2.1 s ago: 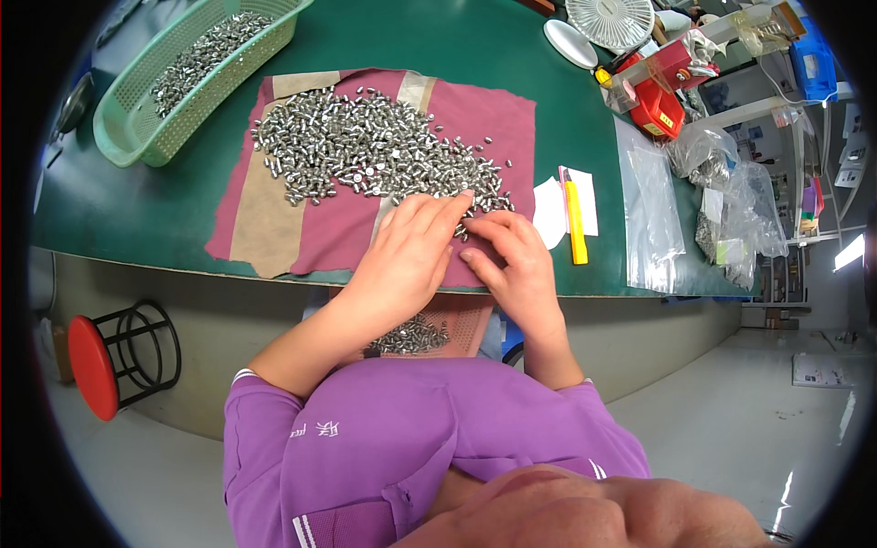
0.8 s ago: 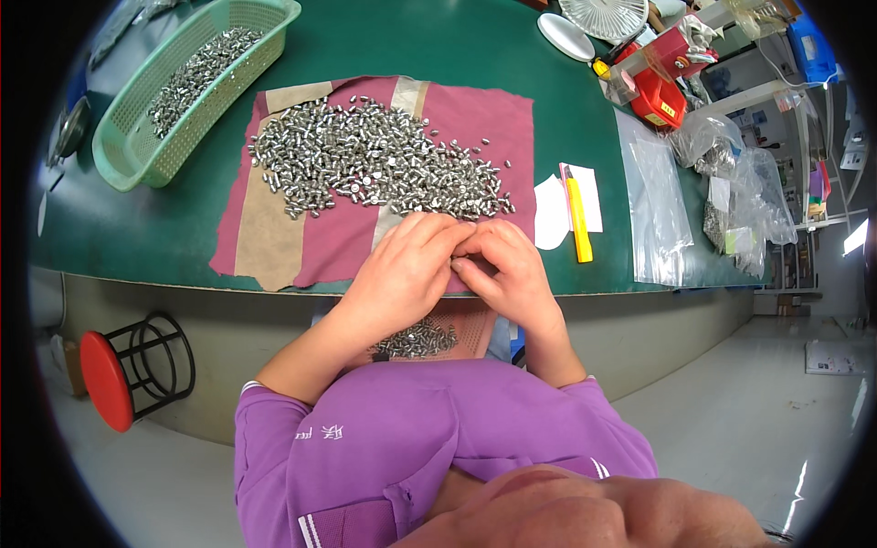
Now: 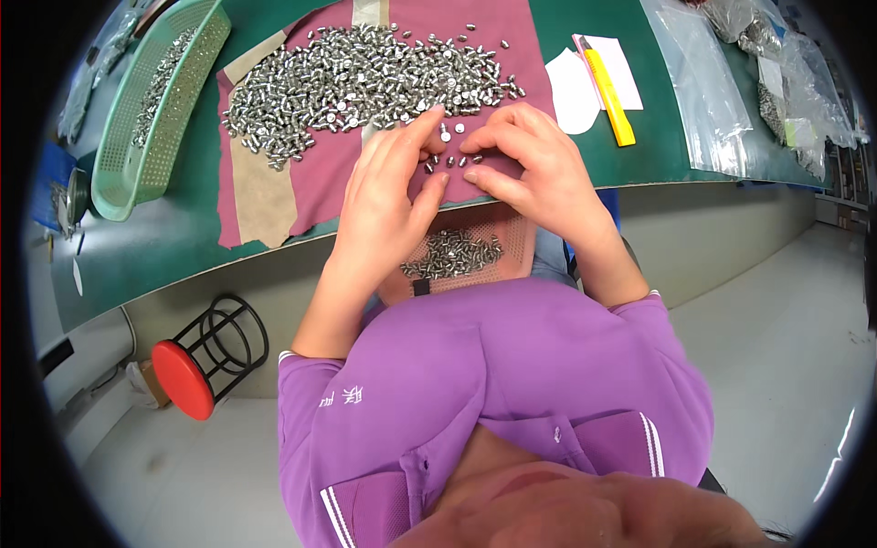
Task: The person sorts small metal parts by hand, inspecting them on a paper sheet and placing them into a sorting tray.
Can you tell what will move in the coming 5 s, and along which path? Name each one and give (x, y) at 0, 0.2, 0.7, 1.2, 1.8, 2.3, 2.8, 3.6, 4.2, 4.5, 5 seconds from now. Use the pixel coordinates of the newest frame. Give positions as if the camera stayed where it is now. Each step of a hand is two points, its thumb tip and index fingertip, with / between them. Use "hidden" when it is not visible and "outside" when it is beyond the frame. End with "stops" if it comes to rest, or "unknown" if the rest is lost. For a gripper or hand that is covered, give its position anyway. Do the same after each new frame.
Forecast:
left hand: (438, 176)/(442, 108) (433, 176)/(450, 111) (446, 157)/(459, 109) (443, 175)/(458, 114) (438, 182)/(435, 107) (442, 181)/(438, 108) (430, 182)/(422, 112) (424, 181)/(422, 110) (440, 175)/(436, 106) (435, 182)/(440, 113) (424, 185)/(426, 107)
right hand: (472, 173)/(474, 146) (466, 175)/(466, 152) (471, 161)/(472, 149) (470, 165)/(470, 146) (480, 168)/(479, 147) (468, 178)/(469, 158) (476, 169)/(476, 151) (471, 170)/(472, 150) (463, 168)/(467, 151) (462, 177)/(472, 164) (458, 188)/(461, 161)

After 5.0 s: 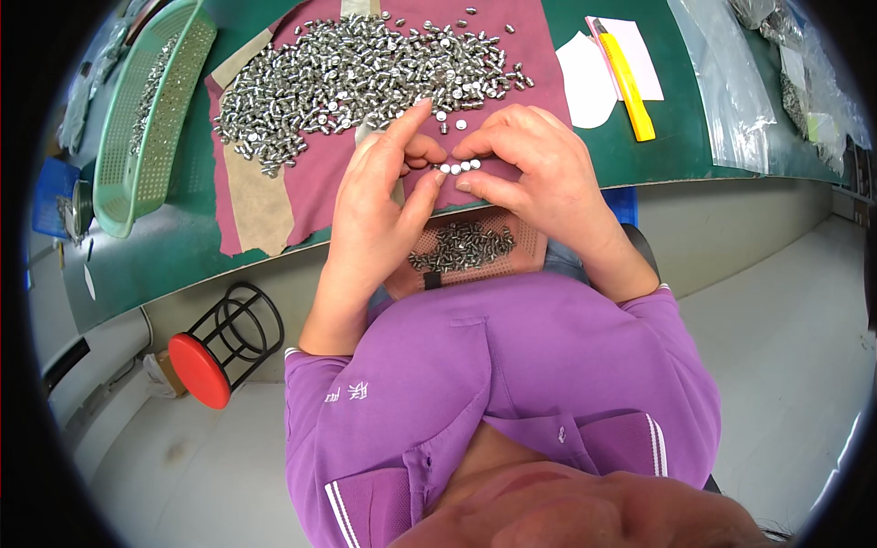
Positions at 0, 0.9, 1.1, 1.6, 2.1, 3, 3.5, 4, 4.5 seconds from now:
small bunch of silver metal parts: (459, 167) (455, 197) hidden hidden hidden hidden hidden hidden hidden
small bunch of silver metal parts: hidden hidden hidden (472, 135) (466, 154) (458, 155) (440, 159) (452, 156) (448, 158)
left hand: (430, 178)/(426, 97) (452, 206)/(456, 136) (454, 218)/(463, 138) (463, 159)/(463, 100) (459, 162)/(466, 98) (440, 169)/(441, 102) (434, 170)/(436, 100) (432, 170)/(428, 96) (414, 174)/(409, 100)
right hand: (465, 182)/(467, 153) (471, 200)/(475, 180) (484, 216)/(474, 184) (478, 150)/(473, 120) (478, 161)/(467, 145) (476, 163)/(478, 138) (460, 157)/(468, 143) (467, 158)/(471, 141) (480, 158)/(480, 139)

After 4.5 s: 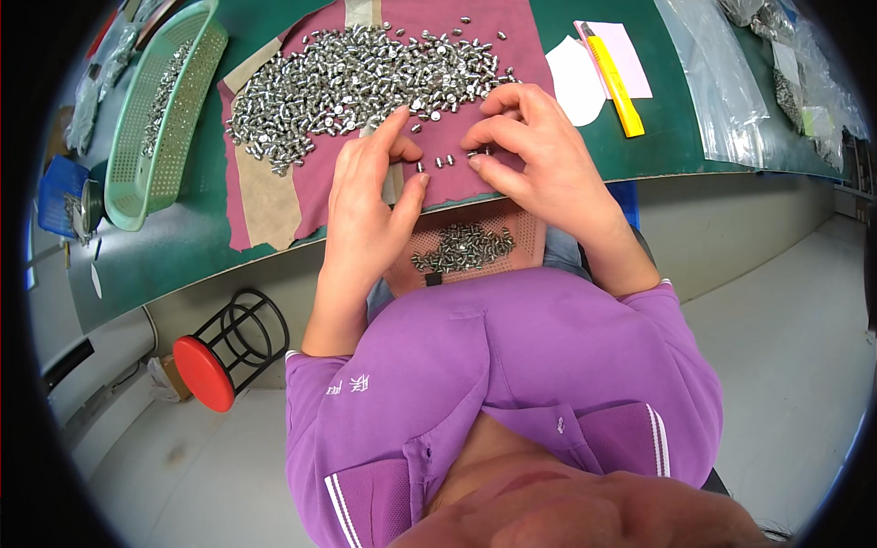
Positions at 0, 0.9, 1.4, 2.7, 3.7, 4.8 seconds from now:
small bunch of silver metal parts: hidden hidden hidden hidden (449, 116) (443, 152)
left hand: (413, 177)/(407, 106) (428, 175)/(418, 106) (432, 174)/(424, 103) (431, 181)/(423, 108) (441, 149)/(433, 80) (430, 167)/(417, 98)
right hand: (476, 160)/(475, 142) (472, 157)/(471, 138) (463, 163)/(461, 147) (460, 174)/(464, 156) (464, 141)/(465, 114) (461, 156)/(466, 136)

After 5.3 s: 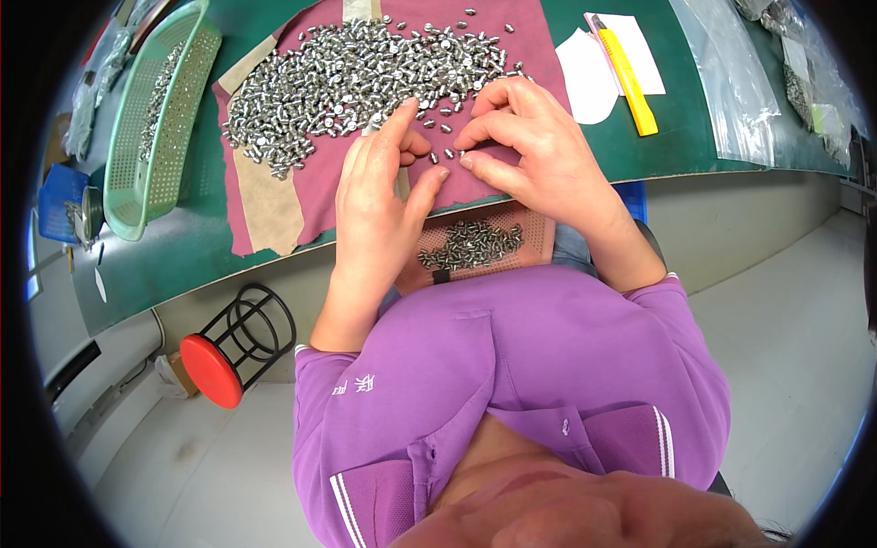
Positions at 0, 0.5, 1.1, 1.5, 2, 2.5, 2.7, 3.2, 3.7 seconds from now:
small bunch of silver metal parts: (448, 155) (449, 153) (453, 149) (454, 150) (455, 158) (455, 160) (457, 179) hidden hidden
small bunch of silver metal parts: hidden hidden hidden hidden hidden hidden hidden (463, 115) (465, 134)
left hand: (434, 171)/(416, 98) (430, 164)/(411, 91) (450, 164)/(430, 91) (448, 167)/(430, 94) (448, 168)/(430, 98) (447, 172)/(436, 95) (450, 187)/(441, 113) (451, 144)/(437, 78) (460, 152)/(448, 91)
right hand: (474, 156)/(471, 140) (476, 152)/(471, 134) (479, 152)/(481, 132) (478, 151)/(477, 132) (471, 159)/(474, 143) (473, 166)/(470, 144) (474, 182)/(478, 165) (477, 135)/(475, 100) (477, 142)/(471, 116)

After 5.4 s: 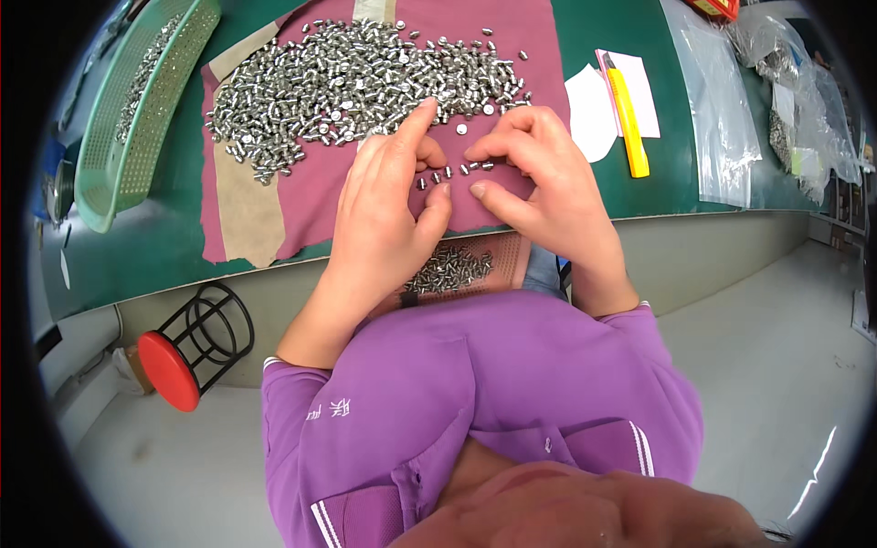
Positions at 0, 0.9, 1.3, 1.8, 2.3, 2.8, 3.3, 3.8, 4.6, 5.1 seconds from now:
left hand: (437, 188)/(437, 104) (417, 185)/(411, 108) (418, 187)/(409, 108) (404, 190)/(401, 108) (414, 200)/(397, 111) (412, 195)/(403, 107) (450, 178)/(463, 113) (436, 177)/(439, 110) (442, 177)/(428, 109) (443, 188)/(444, 113)

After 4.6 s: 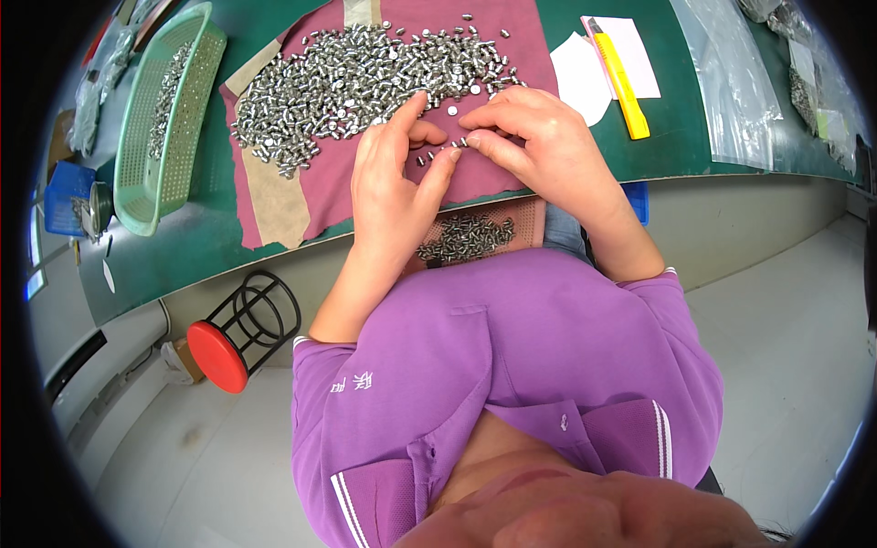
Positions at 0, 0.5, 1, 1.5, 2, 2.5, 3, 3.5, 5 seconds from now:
left hand: (447, 154)/(422, 95) (449, 164)/(437, 97) (428, 173)/(409, 93) (393, 168)/(365, 94) (398, 164)/(366, 92) (420, 172)/(399, 89) (429, 167)/(387, 94) (429, 164)/(397, 95) (430, 166)/(401, 99)
right hand: (473, 144)/(470, 124) (472, 156)/(473, 142) (479, 155)/(482, 134) (454, 168)/(455, 147) (464, 206)/(453, 182) (464, 155)/(460, 124) (466, 153)/(465, 137) (464, 154)/(468, 134) (464, 157)/(458, 138)

